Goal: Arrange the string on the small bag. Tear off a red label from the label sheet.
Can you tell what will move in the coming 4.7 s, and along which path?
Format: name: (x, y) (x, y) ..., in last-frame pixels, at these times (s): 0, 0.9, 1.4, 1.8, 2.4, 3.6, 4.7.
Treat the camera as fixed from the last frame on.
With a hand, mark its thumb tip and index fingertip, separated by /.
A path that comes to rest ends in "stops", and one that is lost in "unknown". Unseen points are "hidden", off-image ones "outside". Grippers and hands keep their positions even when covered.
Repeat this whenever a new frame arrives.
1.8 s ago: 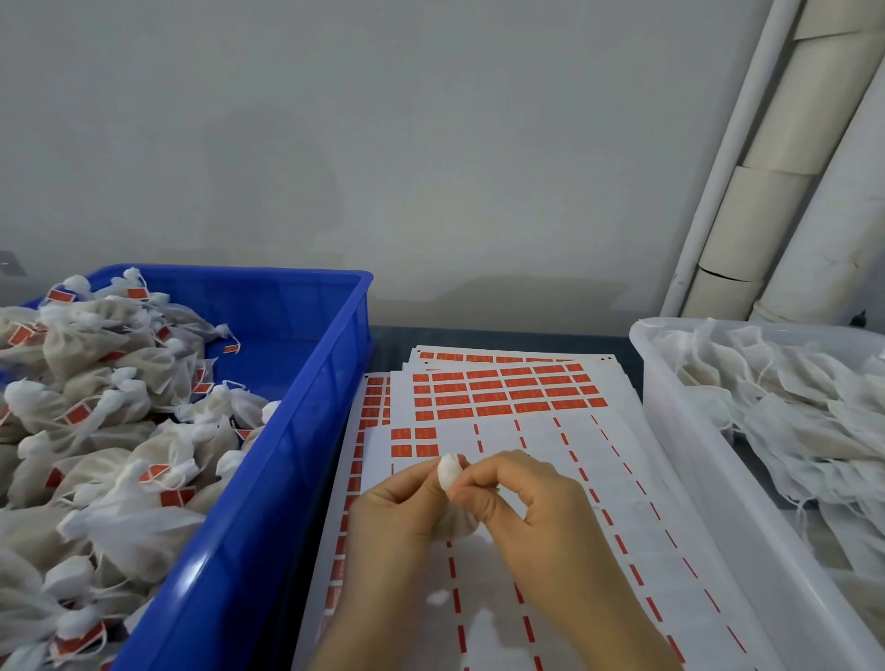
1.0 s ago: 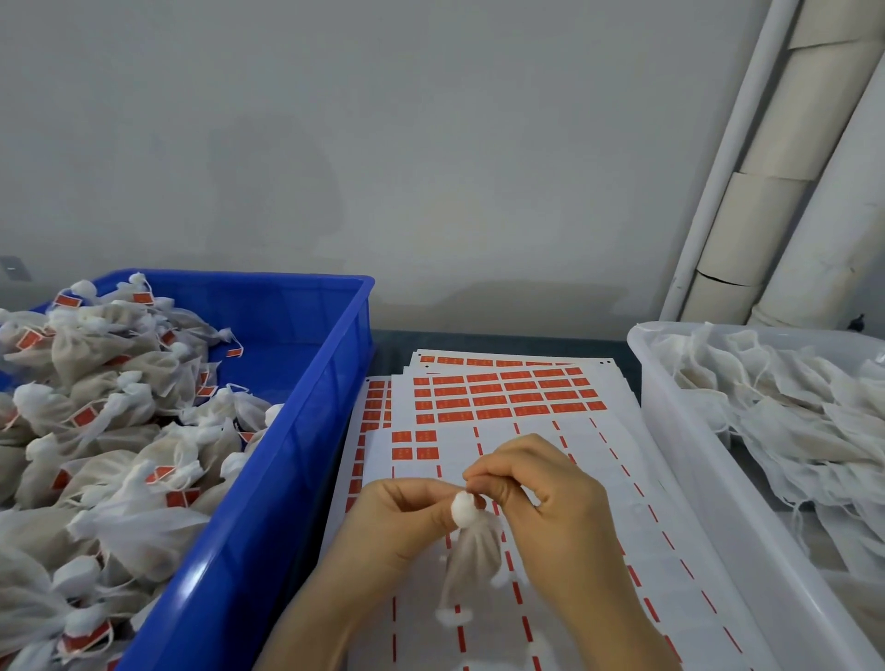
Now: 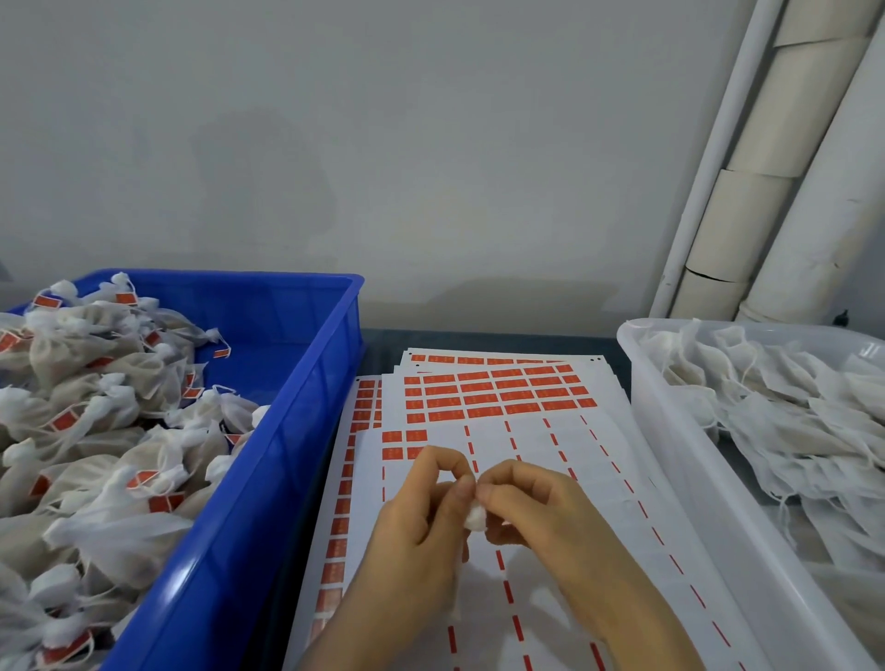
small white drawstring bag: (465, 540) (467, 530) (476, 547) (483, 554) (470, 558) (420, 623) (378, 560)
left hand: (466, 471)/(474, 473) (515, 513)/(493, 474) (491, 486)/(483, 484) (503, 506)/(503, 469) (485, 477)/(474, 470) (462, 496)/(470, 511) (369, 427)/(365, 424)
right hand: (474, 475)/(468, 489) (503, 459)/(486, 482) (524, 431)/(521, 446) (544, 430)/(530, 441) (511, 436)/(499, 459) (505, 437)/(504, 431) (447, 487)/(461, 449)

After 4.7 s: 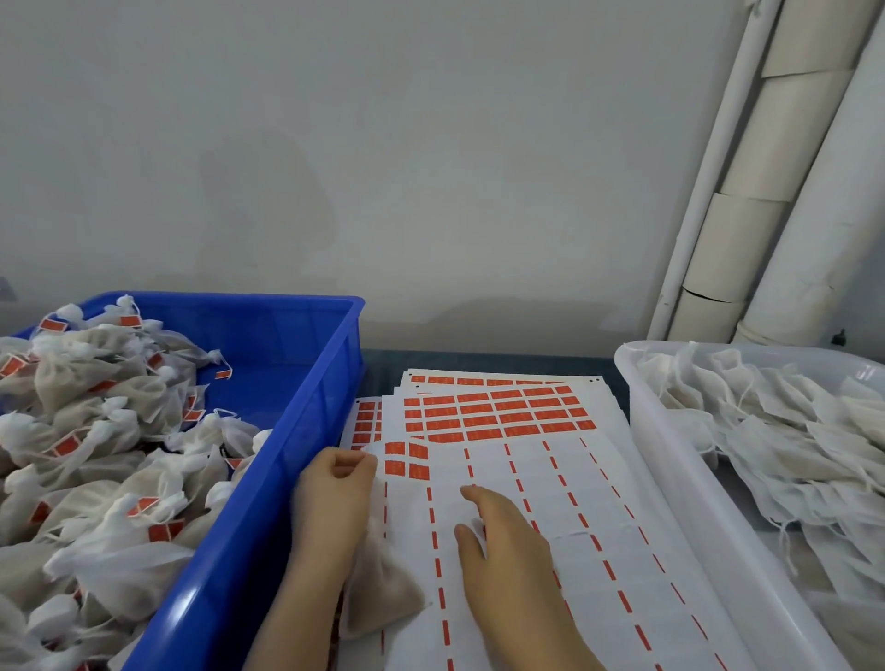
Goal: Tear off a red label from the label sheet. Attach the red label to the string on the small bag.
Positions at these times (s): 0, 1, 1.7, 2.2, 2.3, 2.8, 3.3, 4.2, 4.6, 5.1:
small white drawstring bag: (376, 588) (379, 568) (383, 572) (382, 571) (383, 571) (383, 572) (381, 568) (395, 577) (416, 585) (418, 584)
red label: (407, 470) (419, 454) (421, 453) (416, 455) (418, 455) (420, 460) (449, 462) (499, 440) (457, 473) (459, 475)
white sheet of red labels: (534, 567) (521, 555) (524, 554) (524, 554) (524, 554) (524, 555) (523, 557) (519, 575) stops
left hand: (368, 452)/(365, 449) (388, 446)/(391, 444) (388, 450)/(390, 448) (384, 448)/(386, 446) (386, 449)/(389, 447) (388, 451)/(391, 446) (371, 437)/(371, 438) (418, 453)/(410, 443) (443, 467)/(450, 459) (441, 467)/(456, 457)
right hand: (446, 513)/(460, 474) (388, 461)/(418, 444) (408, 464)/(412, 454) (400, 466)/(410, 449) (404, 465)/(412, 450) (412, 464)/(417, 457) (453, 463)/(452, 471) (507, 448)/(512, 433) (455, 474)/(461, 457) (448, 470)/(463, 463)

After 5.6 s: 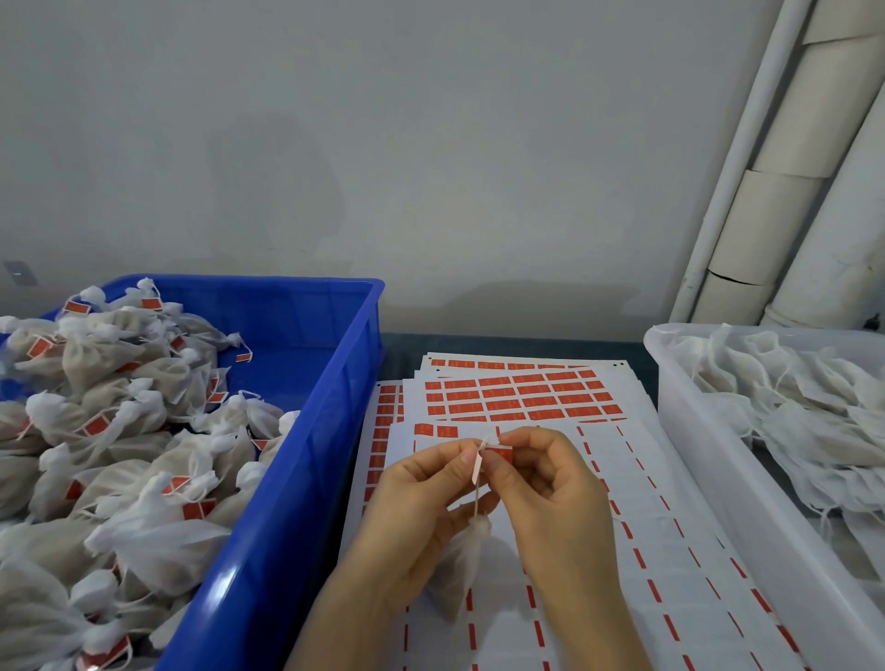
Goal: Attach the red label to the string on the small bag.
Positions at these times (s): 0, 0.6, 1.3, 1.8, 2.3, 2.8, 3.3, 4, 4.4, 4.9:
small white drawstring bag: (459, 570) (469, 571) (470, 569) (473, 560) (480, 559) (472, 551) (472, 553) (484, 558) (479, 555) (467, 506)
red label: (492, 455) (486, 452) (487, 467) (507, 459) (519, 463) (495, 439) (499, 443) (497, 455) (485, 450) (490, 421)
left hand: (476, 451)/(501, 446) (479, 455)/(498, 452) (493, 455)/(464, 417) (507, 455)/(512, 442) (513, 462)/(523, 443) (489, 444)/(500, 427) (487, 443)/(498, 433) (492, 445)/(504, 448) (483, 440)/(484, 441) (475, 401)/(479, 408)
right hand: (489, 455)/(496, 441) (491, 452)/(501, 444) (497, 443)/(502, 447) (514, 435)/(524, 446) (525, 444)/(530, 435) (501, 451)/(503, 427) (515, 450)/(516, 437) (501, 449)/(504, 454) (527, 441)/(509, 433) (509, 437)/(474, 437)

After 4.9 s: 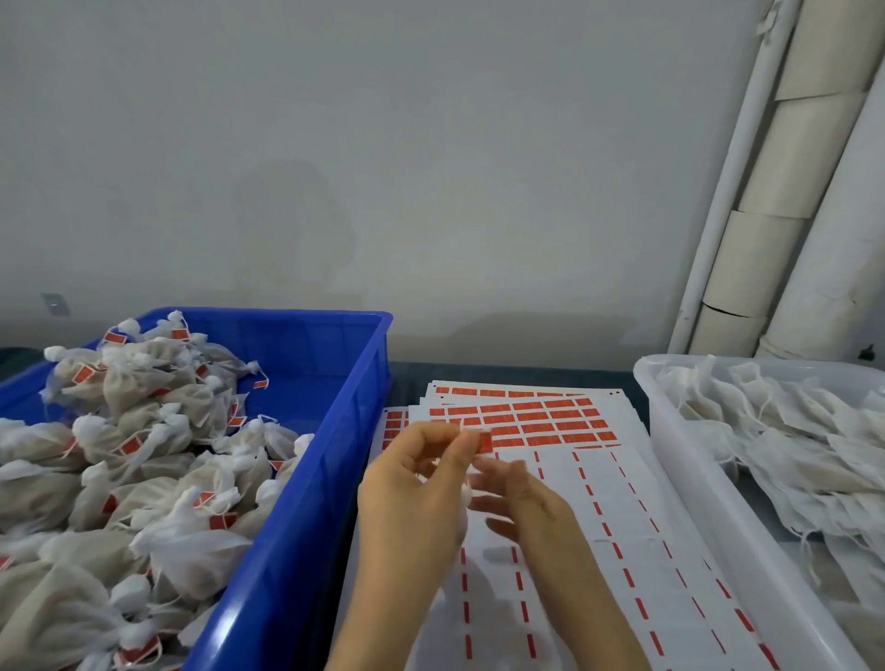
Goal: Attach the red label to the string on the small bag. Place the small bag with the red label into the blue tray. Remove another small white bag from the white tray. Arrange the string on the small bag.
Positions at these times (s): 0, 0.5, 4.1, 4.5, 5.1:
small white drawstring bag: (462, 519) (272, 460) stops
red label: (483, 443) (301, 236) hidden hidden hidden
left hand: (470, 425)/(473, 431) (306, 193)/(304, 218) unknown
right hand: (502, 458)/(471, 459) (523, 467)/(492, 484) unknown

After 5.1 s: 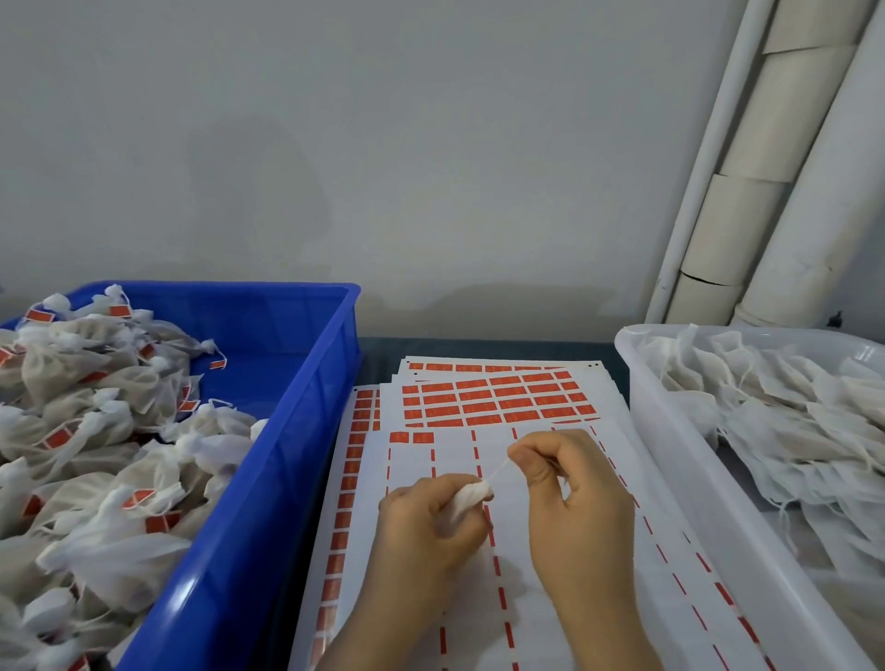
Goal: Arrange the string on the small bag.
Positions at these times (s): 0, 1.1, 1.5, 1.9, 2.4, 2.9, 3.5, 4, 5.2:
small white drawstring bag: (463, 506) (470, 518) (485, 527) (454, 526) (456, 562) (436, 535) (430, 532) (426, 502) (439, 509)
left hand: (488, 497)/(489, 476) (504, 506)/(471, 485) (438, 480)/(474, 538) unknown
right hand: (455, 462)/(456, 465) (499, 444)/(506, 449) (488, 445)/(487, 450) (448, 465)/(462, 481) (435, 513)/(442, 526) (425, 505)/(431, 512) (406, 541)/(396, 544) (413, 503)/(414, 498) (438, 469)/(441, 473)

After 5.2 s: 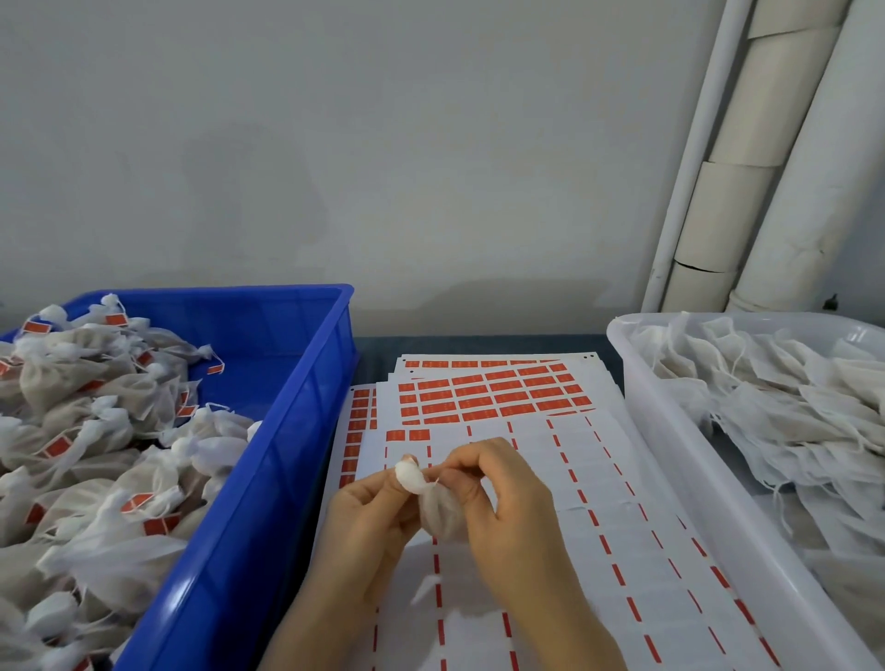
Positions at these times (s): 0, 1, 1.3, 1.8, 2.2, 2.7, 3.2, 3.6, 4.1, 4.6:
small white drawstring bag: (433, 502) (450, 526) (442, 525) (437, 529) (436, 534) (457, 519) (427, 524) (442, 546) (429, 555) (413, 544)
left hand: (421, 465)/(451, 468) (438, 488)/(453, 489) (432, 468)/(447, 476) (440, 470)/(447, 471) (440, 475)/(448, 473) (475, 504)/(473, 490) (427, 455)/(439, 445) (481, 488)/(473, 470) (437, 466)/(447, 478) (409, 467)/(428, 467)
right hand: (430, 463)/(433, 467) (433, 469)/(433, 468) (443, 465)/(439, 471) (441, 459)/(438, 456) (435, 475)/(438, 473) (485, 456)/(473, 460) (457, 462)/(454, 472) (501, 447)/(483, 462) (491, 452)/(495, 448) (430, 464)/(443, 428)

